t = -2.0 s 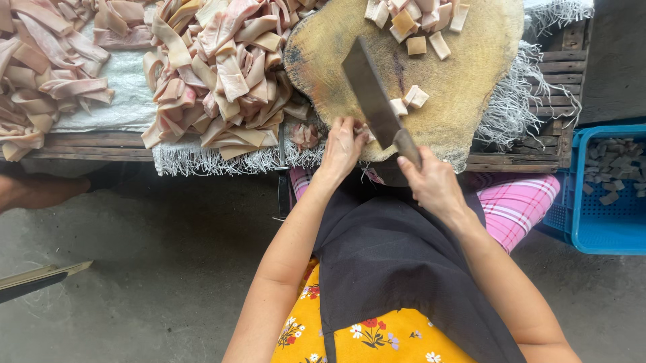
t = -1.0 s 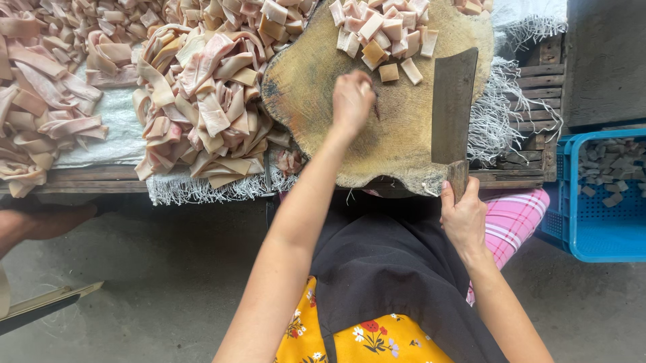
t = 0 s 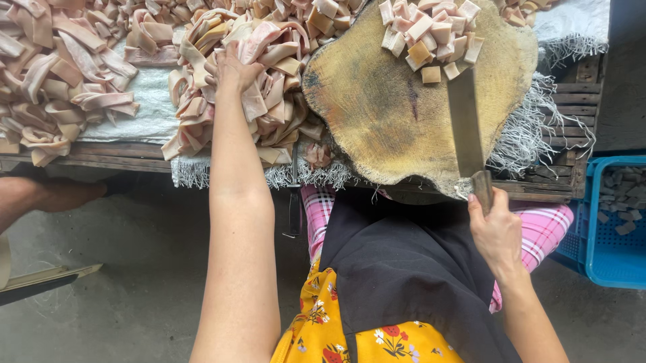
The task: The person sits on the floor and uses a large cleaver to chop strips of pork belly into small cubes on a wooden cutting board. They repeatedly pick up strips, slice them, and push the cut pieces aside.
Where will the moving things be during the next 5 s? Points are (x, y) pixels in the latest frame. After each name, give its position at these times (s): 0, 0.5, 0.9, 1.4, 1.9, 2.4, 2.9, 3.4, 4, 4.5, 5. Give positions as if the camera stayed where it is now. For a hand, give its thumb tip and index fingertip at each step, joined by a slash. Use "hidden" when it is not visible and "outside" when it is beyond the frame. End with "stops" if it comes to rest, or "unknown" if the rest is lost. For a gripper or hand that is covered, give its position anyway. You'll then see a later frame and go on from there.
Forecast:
large cleaver with wooden handle: (468, 138) (469, 134) (467, 135) (445, 119) (415, 126) (405, 129) (400, 125) (412, 95) (401, 115) (422, 101) (433, 130)
pink marbled pork strip: (256, 42) (332, 54) (385, 138) (390, 140) (380, 146) (379, 150) (383, 144) (389, 142) (390, 143) hidden hidden
long pale pork strip with pink spot: hidden hidden (308, 69) (308, 69) (308, 69) (308, 69) (308, 69) (308, 69) (308, 69) (308, 69) (294, 54)
left hand: (259, 67)/(231, 40) (322, 76)/(307, 55) (358, 147)/(356, 130) (367, 144)/(364, 136) (359, 144)/(355, 139) (364, 145)/(361, 139) (373, 142)/(370, 138) (378, 140)/(376, 136) (377, 136)/(373, 127) (342, 126)/(340, 107) (319, 74)/(315, 64)
right hand: (471, 194)/(487, 187) (468, 194)/(485, 189) (466, 192)/(483, 189) (458, 180)/(471, 174) (431, 179)/(447, 173) (422, 180)/(437, 172) (419, 178)/(435, 173) (424, 178)/(439, 170) (417, 182)/(433, 174) (433, 183)/(441, 178) (444, 188)/(458, 183)

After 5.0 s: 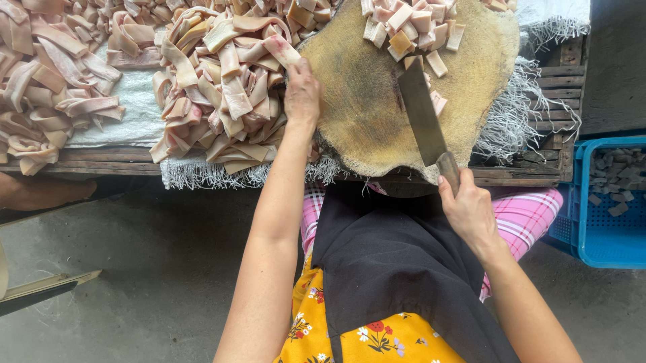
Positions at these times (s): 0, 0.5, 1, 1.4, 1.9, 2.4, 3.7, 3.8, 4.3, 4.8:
large cleaver with wooden handle: (426, 123) (431, 119) (425, 102) (401, 120) (392, 121) (387, 100) (380, 122) (389, 106) (375, 116) (365, 122)
long pale pork strip with pink spot: (286, 54) (354, 59) (367, 144) (361, 148) (366, 143) (365, 144) (361, 146) stops
left hand: (311, 74)/(307, 64) (315, 58)/(315, 51) (332, 152)/(329, 145) (330, 151)/(328, 144) (339, 152)/(336, 145) (343, 150)/(338, 144) (355, 146)/(351, 140) stops
right hand: (440, 179)/(454, 174) (441, 176)/(455, 177) (439, 165)/(452, 159) (424, 170)/(440, 164) (411, 169)/(428, 163) (408, 171)/(424, 165) (405, 173)/(418, 166) (412, 167)/(425, 160) (401, 174)/(414, 166) (392, 176)/(406, 169)

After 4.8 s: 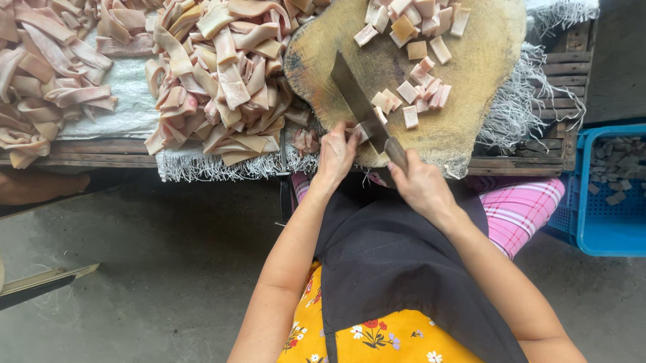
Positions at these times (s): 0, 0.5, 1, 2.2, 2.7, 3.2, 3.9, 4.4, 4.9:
large cleaver with wooden handle: (364, 109) (367, 140) (425, 106) (396, 66) (413, 61) (415, 62) (371, 111) (368, 83) (384, 85)
flat pale pork strip: (233, 86) (233, 86) (228, 76) (364, 135) (362, 135) (361, 132) (361, 131) (361, 130) hidden
left hand: (355, 131)/(352, 125) (253, 106)/(234, 98) (241, 85)/(223, 78) (336, 139)/(333, 135) (341, 138)/(338, 134) (347, 133)/(342, 131) (349, 128)/(347, 122) (342, 125)/(340, 116) (337, 126)/(332, 110)
right hand: (393, 164)/(406, 157) (402, 188)/(412, 174) (437, 159)/(453, 161) (417, 157)/(431, 147) (419, 154)/(431, 146) (421, 150)/(432, 146) (395, 166)/(411, 158) (398, 171)/(411, 155) (408, 170)/(418, 159)

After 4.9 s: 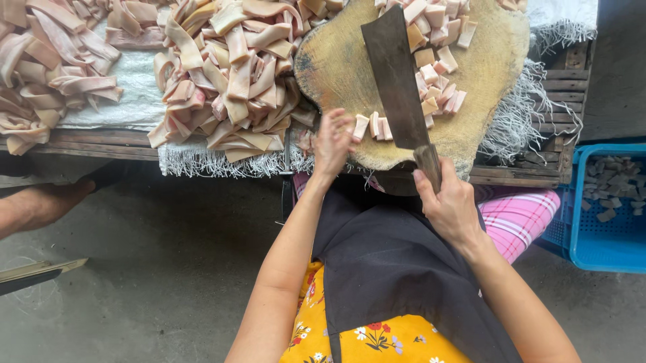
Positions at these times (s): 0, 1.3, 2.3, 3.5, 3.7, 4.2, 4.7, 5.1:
large cleaver with wooden handle: (399, 91) (431, 109) (404, 95) (405, 63) (384, 76) (397, 67) (394, 81) (397, 124)
pink streaked pork strip: hidden (390, 95) (361, 127) (368, 127) (369, 129) (369, 130) hidden hidden
left hand: (346, 128)/(343, 113) (363, 106)/(375, 97) (338, 131)/(333, 128) (355, 128)/(352, 125) (358, 126)/(354, 123) (356, 128)/(353, 117) (350, 125)/(347, 110) (244, 40)/(241, 23)
right hand: (417, 175)/(427, 165) (441, 164)/(458, 160) (425, 151)/(436, 148) (424, 147)/(436, 138) (404, 156)/(419, 145) (406, 159)/(421, 149) (413, 159)/(422, 155) (424, 174)/(435, 164)

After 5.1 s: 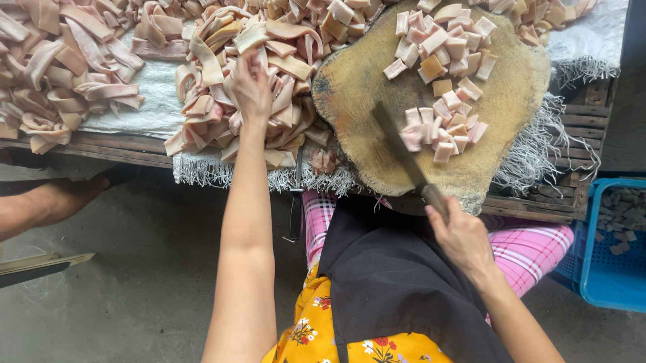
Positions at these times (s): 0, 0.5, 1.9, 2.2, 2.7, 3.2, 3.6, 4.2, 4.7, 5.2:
large cleaver with wooden handle: (406, 158) (438, 139) (407, 132) (435, 98) (426, 97) (412, 99) (392, 127) (388, 134) (390, 160) (432, 130)
pale pink pork strip: hidden (284, 37) (374, 154) (381, 152) (382, 149) (376, 152) (372, 155) (371, 157) hidden hidden
cream and tan pork strip: (290, 67) (290, 67) (290, 67) (290, 67) (290, 67) (290, 67) (290, 67) (290, 67) (290, 67) (276, 62)
left hand: (261, 70)/(259, 54) (296, 45)/(298, 44) (348, 159)/(344, 152) (353, 158)/(350, 152) (356, 156)/(354, 150) (362, 154)/(360, 149) (362, 154)/(361, 148) (371, 158)/(367, 146) (283, 101)/(281, 87) (277, 53)/(270, 53)
right hand: (430, 209)/(442, 199) (449, 197)/(466, 196) (423, 182)/(438, 177) (434, 176)/(445, 170) (430, 175)/(442, 164) (425, 179)/(437, 167) (413, 185)/(426, 175) (412, 190)/(423, 184) (419, 206)/(429, 197) (442, 186)/(458, 183)

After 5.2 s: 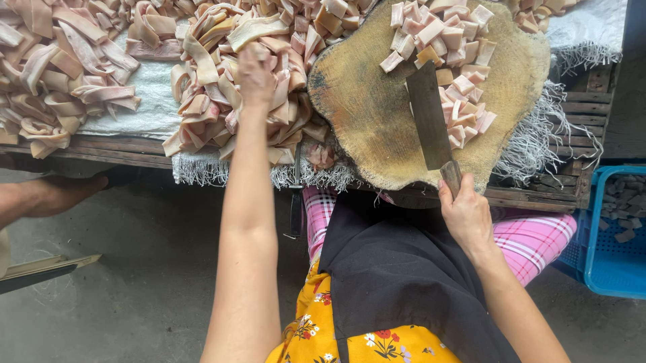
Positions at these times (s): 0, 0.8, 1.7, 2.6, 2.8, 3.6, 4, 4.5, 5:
large cleaver with wooden handle: (431, 126) (423, 128) (425, 101) (403, 102) (391, 131) (410, 104) (376, 141) (377, 173) (441, 119)
cream and tan pork strip: (271, 61) (372, 151) (372, 149) (367, 154) (362, 158) (371, 154) (364, 161) hidden hidden
left hand: (272, 51)/(265, 52) (341, 157)/(339, 150) (343, 156)/(343, 152) (348, 156)/(343, 149) (348, 158)/(343, 152) (359, 154)/(358, 148) (358, 154)/(356, 152) (264, 102)/(263, 98) (259, 51)/(245, 28)
right hand: (441, 182)/(458, 179) (437, 181)/(450, 176) (443, 179)/(458, 165) (416, 183)/(433, 173) (414, 184)/(429, 177) (426, 187)/(441, 173) (401, 193)/(415, 187) (412, 218)/(421, 204) (452, 177)/(470, 171)

